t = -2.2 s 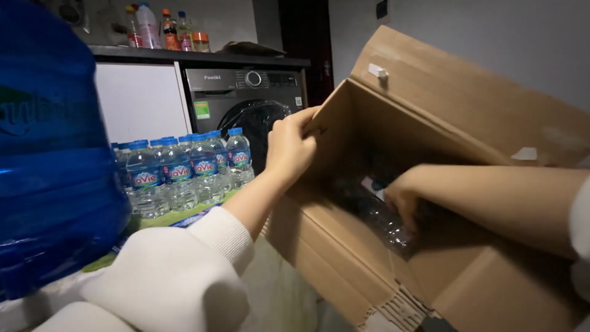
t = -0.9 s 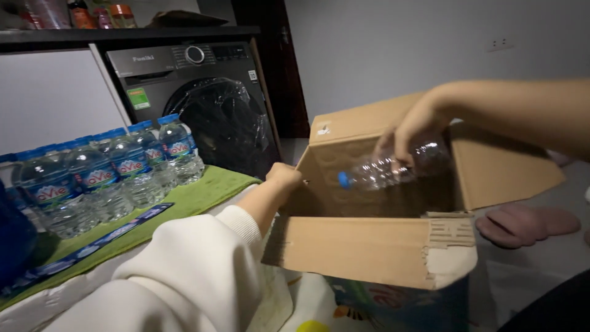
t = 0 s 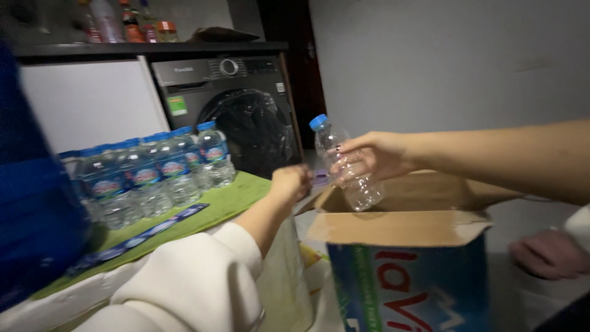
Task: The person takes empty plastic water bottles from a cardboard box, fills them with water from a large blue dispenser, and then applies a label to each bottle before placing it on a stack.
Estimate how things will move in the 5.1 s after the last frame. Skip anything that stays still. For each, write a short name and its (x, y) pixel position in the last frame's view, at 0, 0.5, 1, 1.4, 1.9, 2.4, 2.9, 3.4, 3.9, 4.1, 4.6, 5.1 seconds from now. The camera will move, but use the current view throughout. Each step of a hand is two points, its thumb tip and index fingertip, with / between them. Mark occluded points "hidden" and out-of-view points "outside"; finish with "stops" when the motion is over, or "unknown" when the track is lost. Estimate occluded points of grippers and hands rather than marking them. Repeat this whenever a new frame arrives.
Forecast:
clear unlabeled plastic bottle: (348, 166) (229, 206) (85, 275) (99, 272) (168, 247) (206, 259) (199, 274) outside outside outside outside outside
blue bottle cap: (319, 123) (201, 149) (44, 201) (65, 201) (120, 192) (125, 215) (129, 234) (133, 250) stops
left hand: (304, 173)/(307, 167) (205, 139)/(214, 130) (43, 189)/(61, 179) (84, 187)/(72, 191) (135, 184)/(136, 173) (139, 205)/(125, 209) (146, 233)/(144, 228) outside outside outside outside outside
right hand: (340, 149)/(332, 156) (223, 181)/(211, 191) (56, 230)/(65, 244) (47, 244)/(86, 232) (132, 234)/(155, 218) (169, 252)/(201, 233) (168, 264)/(196, 246) outside outside outside outside outside

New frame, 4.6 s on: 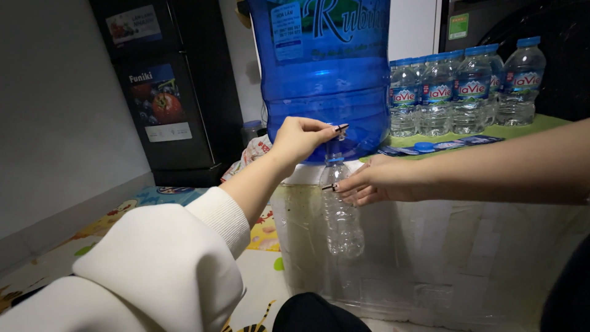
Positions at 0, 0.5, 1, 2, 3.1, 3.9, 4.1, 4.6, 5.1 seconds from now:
left hand: (337, 133)/(335, 130) (334, 129)/(332, 130) (335, 127)/(332, 129) (339, 127)/(330, 129) (341, 127)/(328, 129) (339, 128)/(327, 130) stops

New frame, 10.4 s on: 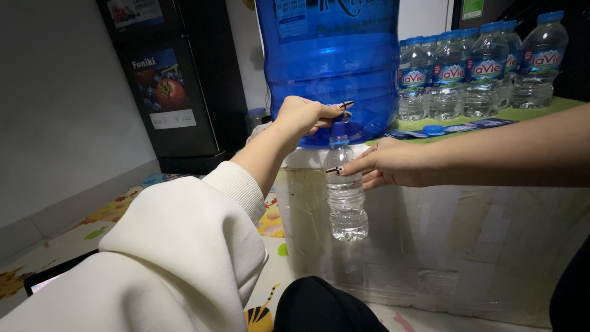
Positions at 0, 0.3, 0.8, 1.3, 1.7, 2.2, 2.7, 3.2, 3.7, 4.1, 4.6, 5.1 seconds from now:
clear unlabeled plastic bottle: (346, 193) (346, 194) (346, 194) (346, 193) (346, 192) (343, 191) (343, 192) (343, 192) (344, 192) (344, 192) (345, 193) (360, 206)
left hand: (341, 110)/(328, 112) (342, 111)/(329, 113) (343, 112)/(330, 114) (343, 112)/(331, 114) (344, 111)/(330, 113) (342, 111)/(327, 113) (342, 110)/(329, 112) (342, 111)/(330, 112) (343, 112)/(330, 115) (342, 112)/(330, 114) (345, 114)/(333, 117) (316, 96)/(314, 108)
right hand: (334, 174)/(345, 171) (334, 175)/(345, 171) (335, 174)/(345, 171) (334, 174)/(346, 172) (334, 173)/(347, 170) (336, 172)/(345, 170) (332, 173)/(343, 170) (334, 173)/(344, 171) (337, 173)/(345, 171) (337, 173)/(346, 170) (336, 174)/(348, 171) (356, 192)/(366, 184)

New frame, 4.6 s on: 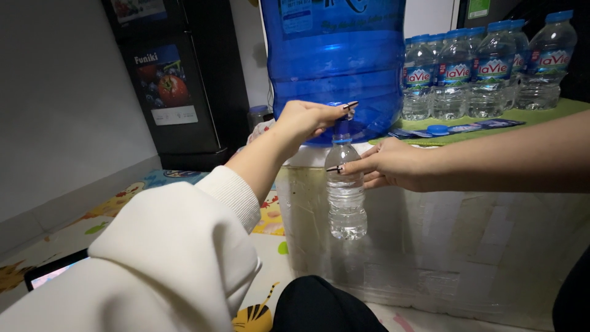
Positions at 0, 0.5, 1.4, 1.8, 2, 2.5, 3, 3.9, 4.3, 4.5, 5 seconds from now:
clear unlabeled plastic bottle: (346, 191) (360, 203) (524, 194) (536, 189) (528, 188) (511, 190) (493, 191) (488, 183) (476, 173) (464, 175) (472, 182)
blue bottle cap: (437, 129) (437, 129) (431, 130) (428, 130) (430, 123) (524, 108) (505, 115) (490, 112) (500, 93) (484, 94) (479, 104)
left hand: (347, 111)/(335, 114) (318, 93)/(316, 105) (437, 129)/(431, 123) (430, 136)/(430, 129) (431, 129)/(430, 118) (510, 113)/(513, 98) (508, 117)/(501, 106) (510, 110)/(465, 116) (494, 86)/(498, 83) (480, 73)/(503, 83) (478, 95)/(465, 113)
right hand: (337, 171)/(349, 169) (356, 189)/(366, 182) (521, 176)/(531, 167) (533, 168)/(545, 160) (522, 168)/(534, 161) (512, 170)/(518, 162) (493, 174)/(498, 165) (484, 166)/(489, 154) (485, 152)/(483, 144) (478, 150)/(468, 141) (476, 157)/(475, 148)

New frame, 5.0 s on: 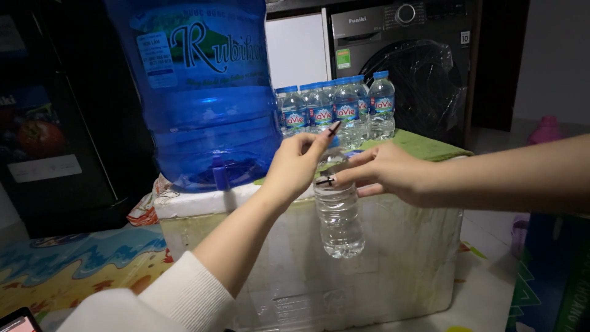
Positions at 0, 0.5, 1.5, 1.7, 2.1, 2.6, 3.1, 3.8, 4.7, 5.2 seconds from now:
clear unlabeled plastic bottle: (338, 201) (348, 195) (361, 194) (360, 194) (352, 191) (345, 193) (347, 199) (348, 196) (341, 166) (321, 151)
blue bottle cap: (331, 141) (341, 139) (355, 140) (353, 142) (343, 140) (336, 142) (336, 147) (339, 146) (349, 106) (312, 91)
blue label strip: hidden hidden (331, 157) (329, 158) (321, 163) (318, 166) (300, 155) (289, 136) (327, 161) (348, 131)
left hand: (329, 135)/(327, 147) (333, 128)/(347, 138) (316, 163)/(317, 165) (314, 159)/(315, 157) (319, 160)/(318, 155) (321, 160)/(321, 155) (293, 146)/(294, 143) (272, 132)/(264, 117) (362, 179)/(342, 166) (340, 157)/(326, 154)
right hand: (335, 182)/(337, 174) (349, 179)/(350, 169) (357, 178)/(359, 171) (356, 180)/(358, 172) (354, 181)/(353, 163) (345, 179)/(338, 167) (345, 177)/(352, 170) (339, 175)/(359, 162) (340, 139)/(350, 143) (371, 101)/(362, 108)

